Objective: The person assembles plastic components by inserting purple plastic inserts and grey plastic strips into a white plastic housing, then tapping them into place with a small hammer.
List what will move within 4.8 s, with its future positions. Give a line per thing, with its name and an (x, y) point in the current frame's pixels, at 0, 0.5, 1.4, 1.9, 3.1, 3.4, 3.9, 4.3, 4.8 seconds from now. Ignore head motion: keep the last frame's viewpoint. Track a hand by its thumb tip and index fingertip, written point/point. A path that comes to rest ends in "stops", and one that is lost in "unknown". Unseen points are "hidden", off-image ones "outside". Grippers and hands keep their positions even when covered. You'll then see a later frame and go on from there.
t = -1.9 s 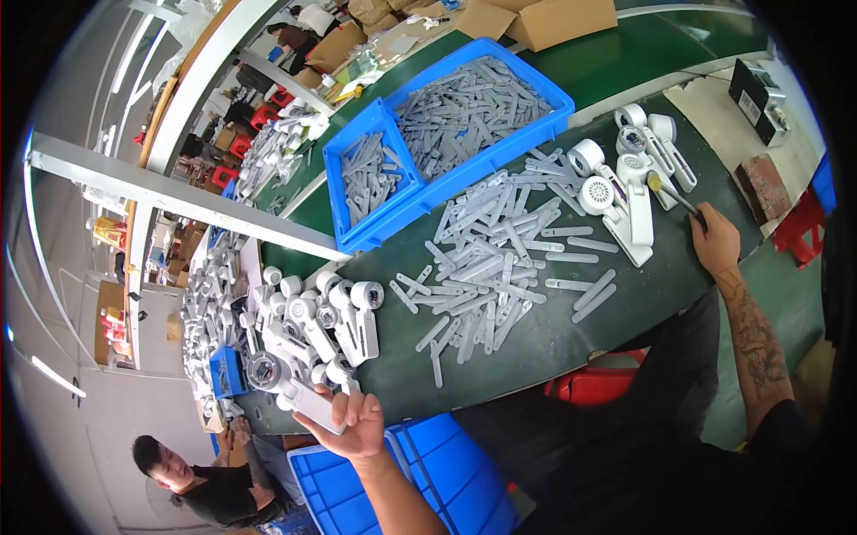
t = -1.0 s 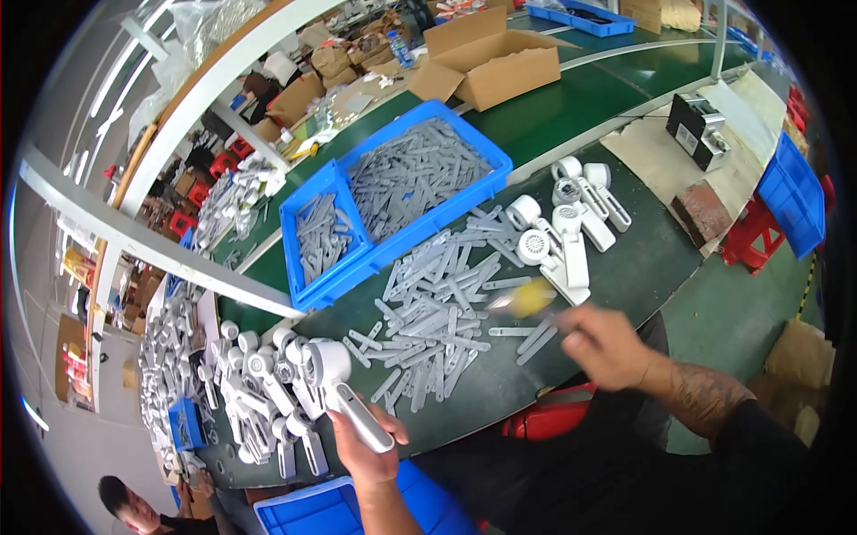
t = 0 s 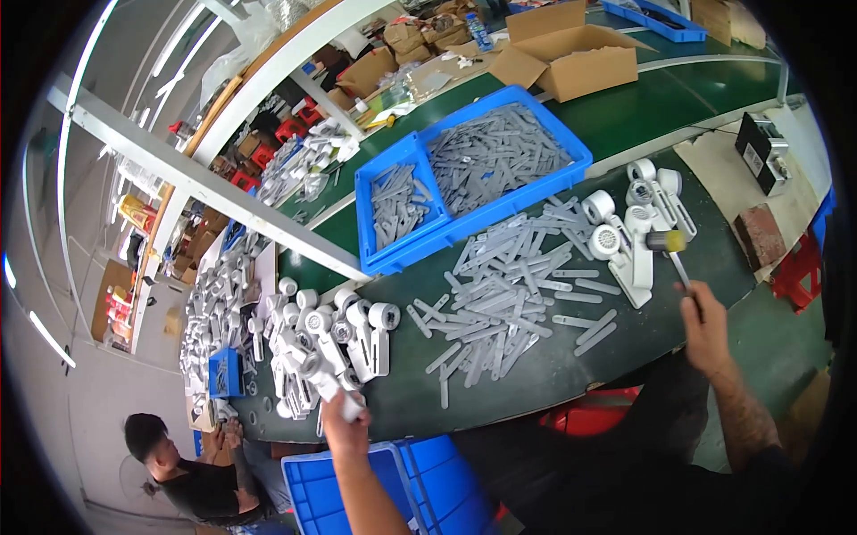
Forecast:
small hammer with yellow head: (678, 266) (720, 303) (661, 219) (625, 361) (616, 300) (602, 290) stops
white plastic housing: (641, 254) (641, 254) (655, 239) (628, 353) (610, 349) (598, 341) (604, 335) stops
grey plastic strip: hidden hidden hidden hidden hidden (531, 294) (572, 344) stops
left hand: (331, 388)/(341, 393) (270, 396)/(266, 393) (556, 404)/(559, 390) (614, 346)/(606, 326) (559, 330)/(553, 324) (547, 302)/(537, 302) (566, 347)/(570, 329) (574, 347)/(575, 338) (578, 344)/(578, 337)
right hand: (685, 303)/(680, 291) (723, 334)/(721, 329) (644, 264)/(662, 242) (621, 402)/(622, 365) (609, 349)/(625, 324) (598, 338)/(615, 313) stops

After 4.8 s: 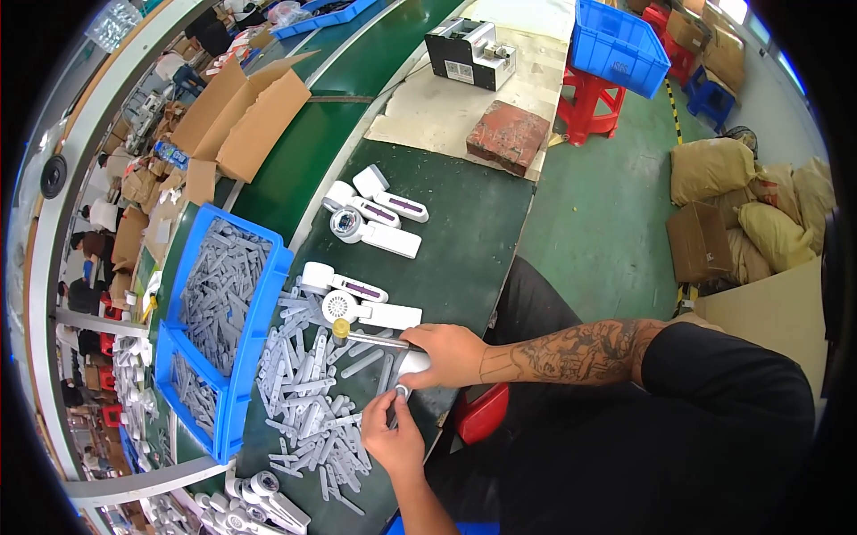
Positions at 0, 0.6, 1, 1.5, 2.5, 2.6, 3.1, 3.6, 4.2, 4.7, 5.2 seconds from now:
small hammer with yellow head: (376, 340) (418, 374) (413, 374) (397, 411) (392, 422) (389, 419) (454, 321) (487, 312) (492, 310) (454, 302) (405, 324)
white plastic housing: (406, 381) (408, 382) (409, 385) (410, 386) (413, 380) (411, 384) outside hidden hidden hidden hidden
white plastic housing: (370, 312) (370, 312) (370, 312) (370, 312) (370, 312) (370, 312) (370, 312) (370, 312) (369, 311) (421, 363) (419, 373)
left hand: (398, 399)/(394, 393) (404, 399)/(394, 397) (406, 398)/(389, 394) (407, 426)/(387, 424) (411, 421)/(386, 418) (410, 422)/(394, 421) outside outside/(254, 532) (376, 308)/(378, 322) (420, 382)/(403, 375) (338, 357)/(335, 350)
right hand: (409, 381)/(406, 343) (465, 376)/(433, 360) (480, 375)/(436, 366) (466, 398)/(412, 395) (450, 417)/(403, 412) (446, 412)/(402, 402) (491, 333)/(464, 314) (508, 341)/(498, 318) (515, 337)/(507, 318) (470, 339)/(462, 313) (426, 356)/(420, 326)

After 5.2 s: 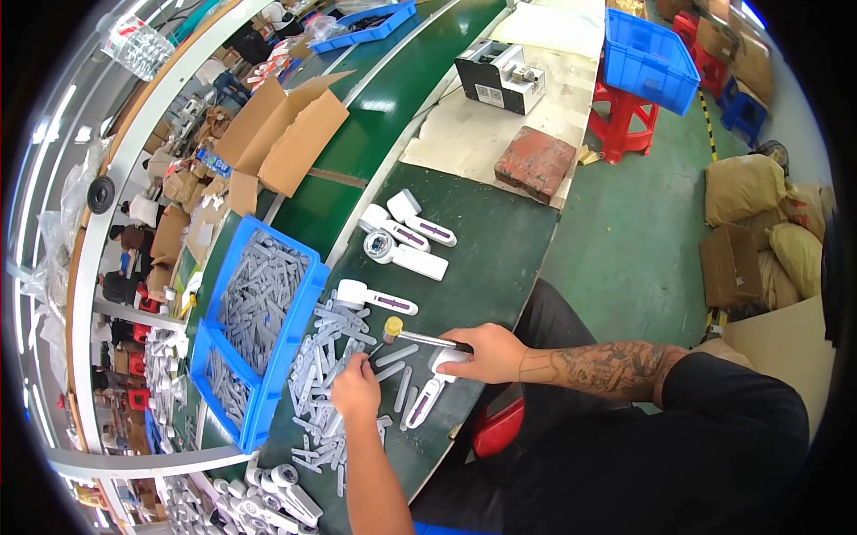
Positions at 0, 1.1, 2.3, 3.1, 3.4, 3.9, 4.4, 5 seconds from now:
small hammer with yellow head: (427, 340) (415, 341) (422, 399) (420, 414) (434, 342) (481, 333) (495, 321) (382, 280)
white plastic housing: (434, 387) (431, 379) (430, 382) (428, 382) (391, 420) outside hidden hidden
grey plastic strip: (358, 360) (423, 396) (425, 399) (428, 393) (400, 426) hidden hidden hidden
left hand: (365, 365)/(363, 359) (425, 395)/(421, 388) (429, 415)/(409, 410) (429, 411)/(387, 402) (404, 442)/(388, 440) outside outside (382, 436)/(385, 429)
right hand: (444, 371)/(442, 343) (440, 366)/(435, 338) (479, 398)/(436, 387) (468, 407)/(429, 398) (477, 355)/(452, 338) (512, 342)/(489, 326) (513, 346)/(504, 314) (402, 314)/(414, 295)

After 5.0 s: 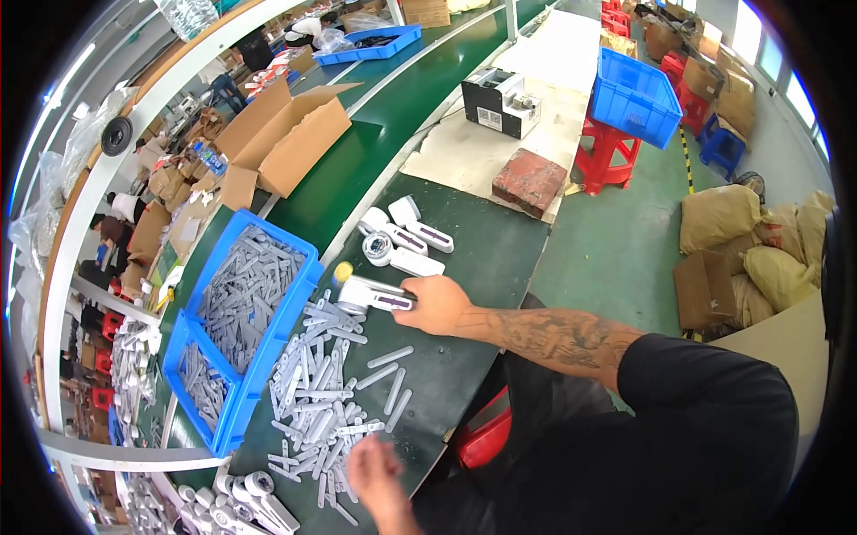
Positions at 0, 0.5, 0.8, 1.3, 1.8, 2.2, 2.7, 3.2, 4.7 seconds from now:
small hammer with yellow head: (376, 285) (487, 401) (426, 354) (409, 355) (396, 354) (394, 353) (426, 369) (441, 377) (414, 364)
white plastic housing: (375, 297) (450, 364) (443, 391) (428, 396) (421, 394) (423, 390) (423, 387) (425, 389) (418, 409)
grey plastic strip: hidden hidden hidden (333, 397) (300, 402) (410, 408) (411, 406) (413, 407) (410, 426)
left hand: (371, 444)/(372, 437) (456, 379)/(444, 368) (439, 415)/(430, 401) (348, 395)/(340, 390) (282, 400)/(284, 399) (412, 406)/(410, 396) (415, 404)/(402, 393) (420, 402)/(398, 390) (413, 441)/(397, 437)
right hand: (395, 319)/(407, 302) (491, 401)/(475, 380) (444, 382)/(448, 355) (430, 382)/(435, 356) (422, 381)/(424, 357) (421, 381)/(423, 356) (462, 377)/(442, 359) (484, 387)/(456, 369) (458, 379)/(429, 360)

